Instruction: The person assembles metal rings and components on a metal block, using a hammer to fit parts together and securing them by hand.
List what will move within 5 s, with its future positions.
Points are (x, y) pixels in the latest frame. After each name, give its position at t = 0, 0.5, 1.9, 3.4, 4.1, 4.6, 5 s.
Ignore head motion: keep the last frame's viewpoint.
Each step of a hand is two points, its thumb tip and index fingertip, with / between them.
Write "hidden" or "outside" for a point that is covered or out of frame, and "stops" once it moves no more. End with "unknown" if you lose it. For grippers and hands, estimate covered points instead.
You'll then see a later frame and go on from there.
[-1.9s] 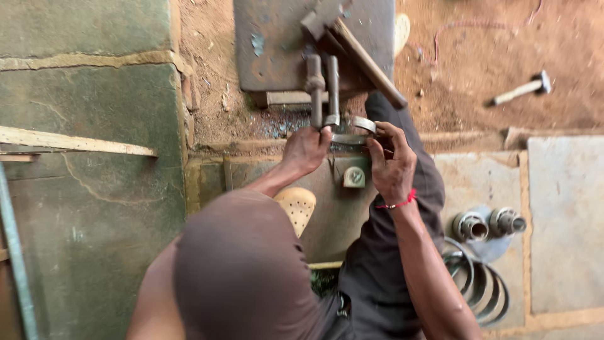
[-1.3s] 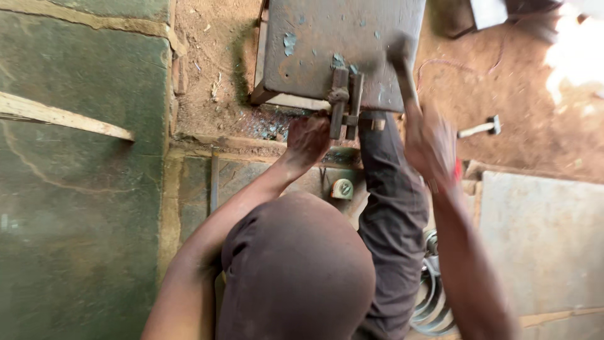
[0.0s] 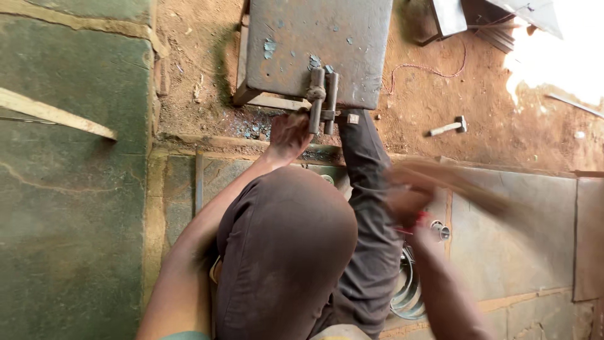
small open steel ring: (327, 115) (324, 113) (356, 153) (324, 121) (408, 125) (467, 152) (471, 149)
large wooden-handled hammer: (458, 186) (365, 131) (380, 70) (350, 139) (343, 87) stops
left hand: (310, 120)/(301, 135) (313, 122)/(301, 128) (343, 163)/(325, 171) (308, 114)/(302, 120) (399, 126)/(378, 137) (494, 96)/(425, 153) (501, 94)/(420, 146)
right hand: (386, 163)/(384, 161) (365, 151)/(370, 154) (374, 157)/(376, 142) (385, 162)/(366, 177) (435, 142)/(430, 116) (491, 147)/(485, 124) (498, 147)/(494, 120)

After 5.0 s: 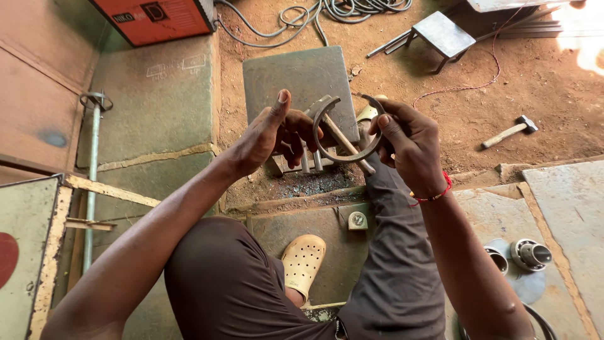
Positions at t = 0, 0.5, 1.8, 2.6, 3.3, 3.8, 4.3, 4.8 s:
small open steel ring: (348, 127) (346, 124) (342, 123) (328, 168) (336, 163) (338, 157) (335, 163) (336, 165)
large wooden-handled hammer: (338, 134) (338, 134) (338, 134) (338, 134) (348, 135) (365, 144) (374, 182) (411, 177)
left hand: (278, 93)/(315, 140) (269, 88)/(315, 135) (257, 80)/(313, 135) (301, 198)/(297, 206) (317, 166)/(317, 176) (321, 164)/(315, 179) (321, 168)/(322, 176) (322, 169)/(324, 179)
right hand: (383, 118)/(374, 103) (381, 115)/(375, 100) (378, 111)/(369, 104) (333, 183)/(328, 185) (357, 140)/(366, 137) (350, 175)/(352, 183) (347, 218)/(352, 220) (346, 208)/(355, 205)

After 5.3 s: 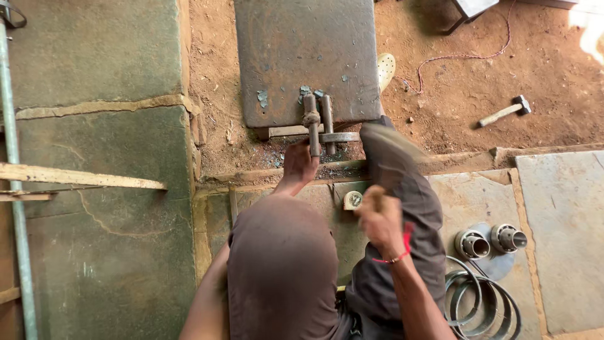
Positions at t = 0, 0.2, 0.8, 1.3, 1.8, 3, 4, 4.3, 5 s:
small open steel ring: (339, 137) (332, 137) (339, 144) (348, 149) (347, 172) (356, 163) (341, 132) (333, 133) (335, 133)
large wooden-handled hammer: (385, 170) (435, 208) (388, 184) (356, 182) (349, 94) (349, 94) (571, 263) (393, 155) (523, 260)
left hand: (318, 142)/(318, 154) (317, 139)/(322, 155) (324, 147)/(325, 164) (328, 146)/(333, 154) (345, 188)/(357, 189) (343, 160)/(345, 162) (311, 138)/(309, 151) (320, 144)/(320, 146) (317, 140)/(320, 147)
right hand: (362, 197)/(362, 206) (370, 216)/(375, 219) (370, 203)/(372, 205) (367, 208)/(373, 204) (386, 137)/(395, 131) (364, 110)/(378, 88) (500, 215)/(484, 197) (383, 195)/(378, 199) (474, 236)/(445, 213)

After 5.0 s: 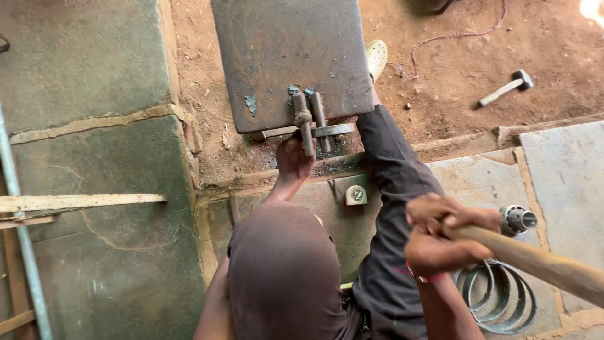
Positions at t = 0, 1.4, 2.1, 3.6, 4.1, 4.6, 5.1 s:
small open steel ring: (331, 130) (324, 134) (321, 133) (348, 171) (346, 172) (345, 172) (335, 165)
large wooden-handled hammer: (528, 260) (365, 150) (367, 169) (339, 85) stops
left hand: (313, 140)/(317, 146) (316, 135)/(325, 140) (319, 133)/(328, 140) (305, 158)/(326, 169) (296, 156)/(325, 171) (295, 153)/(323, 170) (325, 168)/(327, 175)
right hand: (476, 239)/(445, 214) (371, 184)/(378, 192) (368, 188)/(378, 190) (374, 165)/(363, 159) (377, 163)/(363, 160) (370, 165)/(361, 159) (352, 164)/(354, 158)

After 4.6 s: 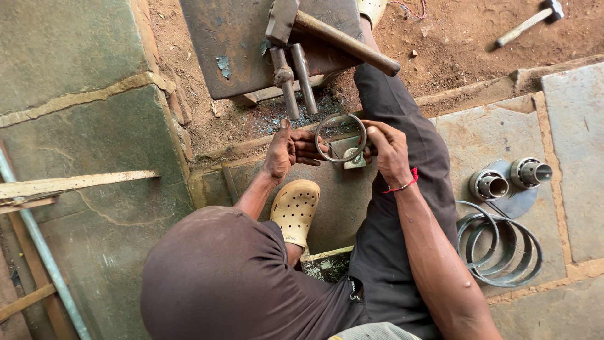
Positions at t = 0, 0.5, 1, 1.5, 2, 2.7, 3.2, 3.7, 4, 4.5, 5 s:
small open steel ring: (341, 138) (328, 131) (322, 95) (317, 100) (318, 93) (320, 92) (329, 117) (354, 131) (347, 154) (341, 158) (337, 150)
large wooden-handled hammer: (327, 35) (327, 35) (326, 35) (403, 101) (379, 124) (394, 144) (326, 13) (332, 30) stops
left hand: (282, 122)/(318, 137) (319, 136)/(322, 143) (298, 112)/(297, 120) (300, 118)/(303, 115) (303, 108)/(305, 118) (304, 97)/(311, 115) (327, 126)/(342, 144) (345, 160)/(346, 171) (307, 145)/(325, 167) (279, 142)/(318, 162) (275, 136)/(316, 154)
right hand: (369, 128)/(359, 122) (344, 129)/(347, 122) (339, 54)/(362, 43) (401, 138)/(384, 162) (374, 162)/(361, 171) (356, 178)/(352, 170) (352, 56)/(362, 31) (371, 138)/(364, 145) (364, 144)/(362, 155) (376, 143)/(354, 150) (359, 147)/(349, 142)

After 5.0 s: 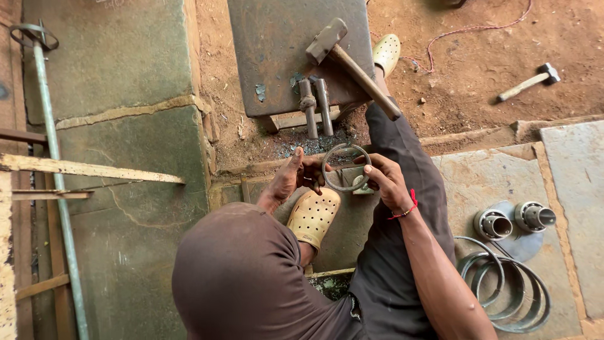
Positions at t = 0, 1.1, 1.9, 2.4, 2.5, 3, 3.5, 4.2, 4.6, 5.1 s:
small open steel ring: (346, 167) (346, 165) (347, 157) (344, 139) (344, 136) (341, 123) (337, 116) (328, 125) stops
large wooden-handled hammer: (351, 67) (351, 67) (351, 67) (351, 67) (351, 67) (417, 118) (413, 130) (420, 255) (411, 243) (376, 214)
left hand: (295, 148)/(327, 169) (313, 168)/(327, 167) (325, 178)/(329, 179) (340, 142)/(342, 158) (332, 134)/(333, 151) (323, 128)/(325, 140) (320, 124)/(328, 132) (320, 126)/(332, 131) stops
right hand: (367, 166)/(357, 163) (366, 164)/(359, 161) (363, 164)/(362, 164) (359, 147)/(361, 138) (383, 123)/(388, 113) (395, 154)/(390, 167) (370, 176)/(375, 187) (367, 194)/(368, 205) (367, 185)/(368, 190) (354, 184)/(356, 173)

